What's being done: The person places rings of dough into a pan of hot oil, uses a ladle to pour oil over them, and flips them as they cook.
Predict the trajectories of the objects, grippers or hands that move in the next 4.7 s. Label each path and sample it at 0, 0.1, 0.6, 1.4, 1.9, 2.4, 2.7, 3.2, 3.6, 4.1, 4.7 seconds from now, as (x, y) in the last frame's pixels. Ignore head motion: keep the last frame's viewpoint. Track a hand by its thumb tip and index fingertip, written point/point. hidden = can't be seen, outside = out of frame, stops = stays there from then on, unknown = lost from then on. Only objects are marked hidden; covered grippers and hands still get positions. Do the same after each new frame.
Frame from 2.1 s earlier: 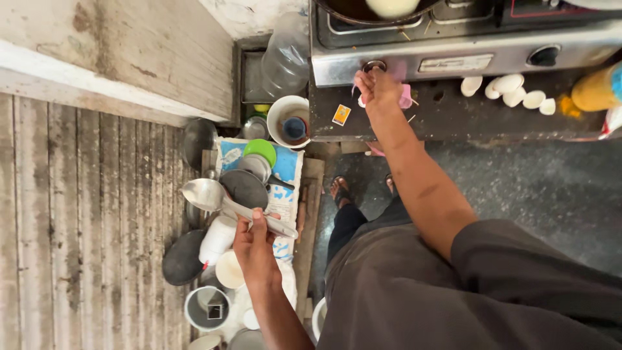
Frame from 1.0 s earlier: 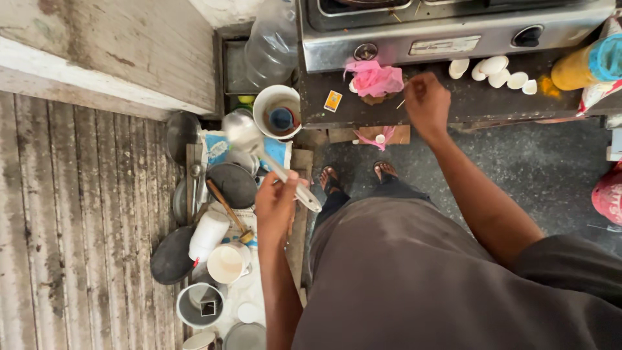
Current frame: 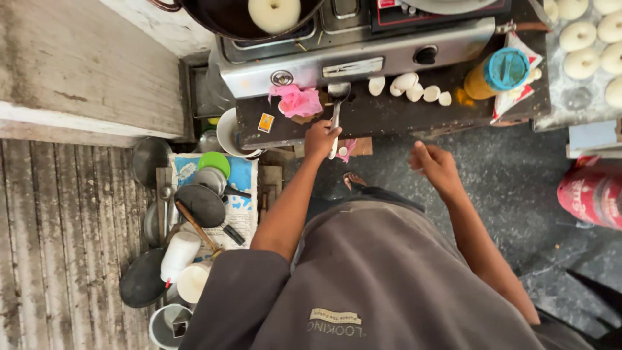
steel ladle: (336, 112) (331, 128) stops
small matchbox: (265, 122) (265, 122) (271, 119) (263, 139) (234, 149) (254, 177) (268, 179) (274, 177) (256, 181) (246, 174) (227, 172)
wooden matchstick: hidden hidden hidden hidden hidden hidden hidden hidden (262, 155) (253, 153) (241, 149)
left hand: (338, 129)/(331, 128) (323, 127)/(316, 125) (276, 127)/(262, 111) (262, 143)/(261, 123) (247, 163)/(220, 131) (256, 192)/(246, 159) (275, 193)/(256, 158) (281, 194)/(262, 166) (270, 192)/(248, 166) (252, 173)/(240, 164) (234, 169)/(219, 161)
right hand: (419, 144)/(412, 155) (419, 149)/(413, 159) (400, 152)/(398, 155) (276, 155)/(265, 135) (258, 168)/(243, 146) (263, 163)/(251, 150) (269, 164)/(268, 160) (278, 159)/(277, 158) (266, 146)/(264, 144) (278, 154)/(278, 153) (250, 155)/(253, 148)

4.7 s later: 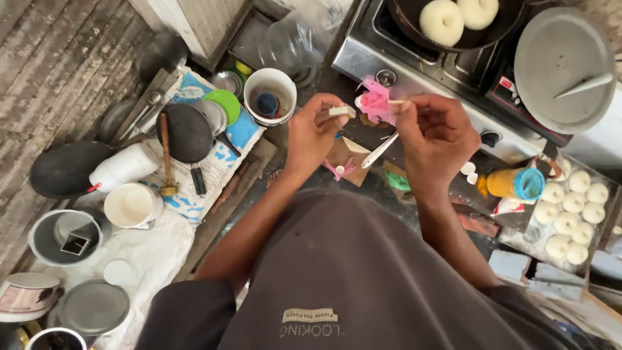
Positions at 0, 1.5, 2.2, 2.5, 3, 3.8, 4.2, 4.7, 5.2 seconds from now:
small matchbox: (340, 113) (263, 110) (275, 103) (269, 106) (274, 111) (301, 109) (300, 110) (310, 107) (339, 101)
wooden matchstick: (397, 102) (419, 44) (430, 38) (432, 33) (433, 32) (437, 27) (437, 28) (436, 27) (434, 40)
left hand: (343, 115)/(340, 99) (267, 116)/(255, 101) (279, 106)/(266, 92) (274, 108)/(261, 97) (279, 113)/(267, 102) (300, 112)/(296, 101) (300, 113)/(295, 102) (309, 111)/(304, 99) (380, 80)/(378, 78)
right hand: (403, 112)/(408, 108) (421, 36)/(421, 51) (433, 35)/(433, 50) (432, 33)/(433, 47) (429, 29)/(430, 44) (440, 25)/(440, 40) (440, 26)/(440, 41) (440, 27)/(440, 43) (437, 45)/(437, 58)

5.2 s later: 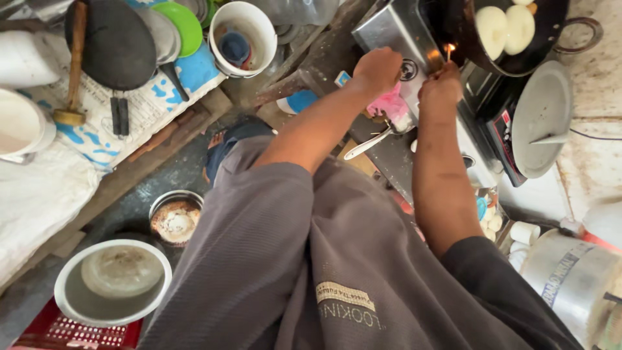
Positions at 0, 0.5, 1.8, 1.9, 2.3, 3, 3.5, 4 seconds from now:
left hand: (393, 75)/(391, 72) (408, 70)/(402, 71) (413, 65)/(401, 72) (414, 65)/(403, 74) (410, 67)/(404, 75) (408, 61)/(406, 63) (411, 69)/(411, 80) (414, 69)/(405, 71)
right hand: (449, 60)/(446, 73) (451, 57)/(445, 74) (452, 52)/(453, 64) stops

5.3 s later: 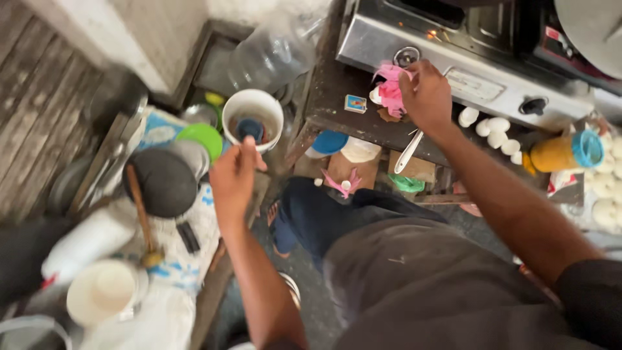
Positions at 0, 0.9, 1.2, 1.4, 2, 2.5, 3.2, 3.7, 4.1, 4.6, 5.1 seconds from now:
steel ladle: (416, 142) (416, 142) (416, 142) (416, 142) (416, 142) (416, 142) (416, 142) (416, 142) (416, 142) (406, 129) (428, 136)
left hand: (254, 142)/(260, 157) (281, 148)/(279, 149) (295, 157)/(291, 157) (305, 159)/(302, 156) (291, 160)/(288, 159) (270, 163)/(267, 162) (402, 106)/(406, 111) (518, 69)/(501, 95) (424, 94)/(414, 97) (392, 124)/(378, 122) (389, 107)/(379, 110)
right hand: (404, 74)/(412, 69) (413, 84)/(414, 64) (406, 78)/(409, 70) (400, 69)/(407, 72) (401, 64)/(413, 67) (415, 80)/(425, 78) (441, 125)/(440, 126) (518, 113)/(503, 116) (504, 128)/(493, 129) (385, 141)/(379, 151) (412, 157)/(408, 158)

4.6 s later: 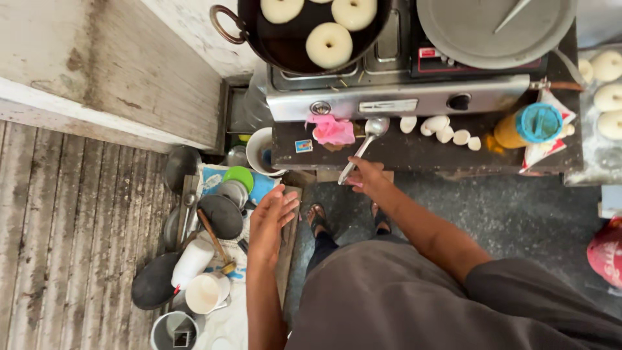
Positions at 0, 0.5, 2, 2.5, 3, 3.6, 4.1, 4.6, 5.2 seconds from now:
steel ladle: (365, 145) (379, 150) outside (323, 4) (341, 15) outside (362, 13) (356, 31) outside
dough ring: (328, 46) (328, 46) (328, 46) (328, 46) (328, 46) (328, 46) (331, 45) (329, 44) (348, 28)
dough ring: (282, 7) (282, 7) (282, 7) (291, 38) (288, 44) (280, 54) (289, 45) stops
dough ring: hidden outside outside (308, 1) (295, 2) stops
left hand: (276, 195)/(283, 186) (281, 179)/(289, 172) (314, 169)/(312, 163) (297, 160)/(296, 152) (308, 158)/(307, 149) (299, 173)/(297, 163) (302, 166)/(300, 157) (310, 157)/(308, 148) (303, 163)/(302, 155)
right hand: (349, 159)/(351, 166) (374, 169)/(373, 168) outside (353, 10)/(352, 4) (365, 22)/(365, 16) (387, 1)/outside (389, 16)/(387, 9) (388, 32)/(385, 25) outside

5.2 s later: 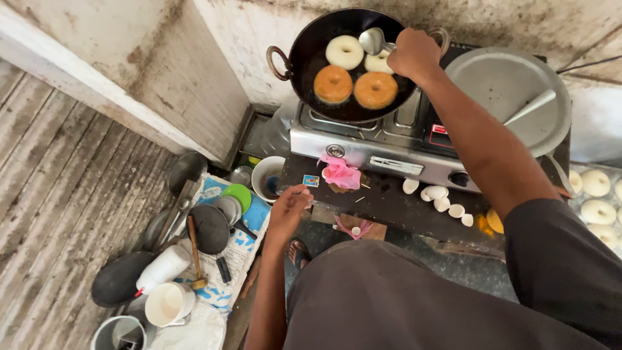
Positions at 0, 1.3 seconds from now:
steel ladle: (385, 45) (354, 50)
dough ring: (344, 52) (309, 62)
right hand: (398, 56)/(401, 51) (368, 50)/(370, 55)

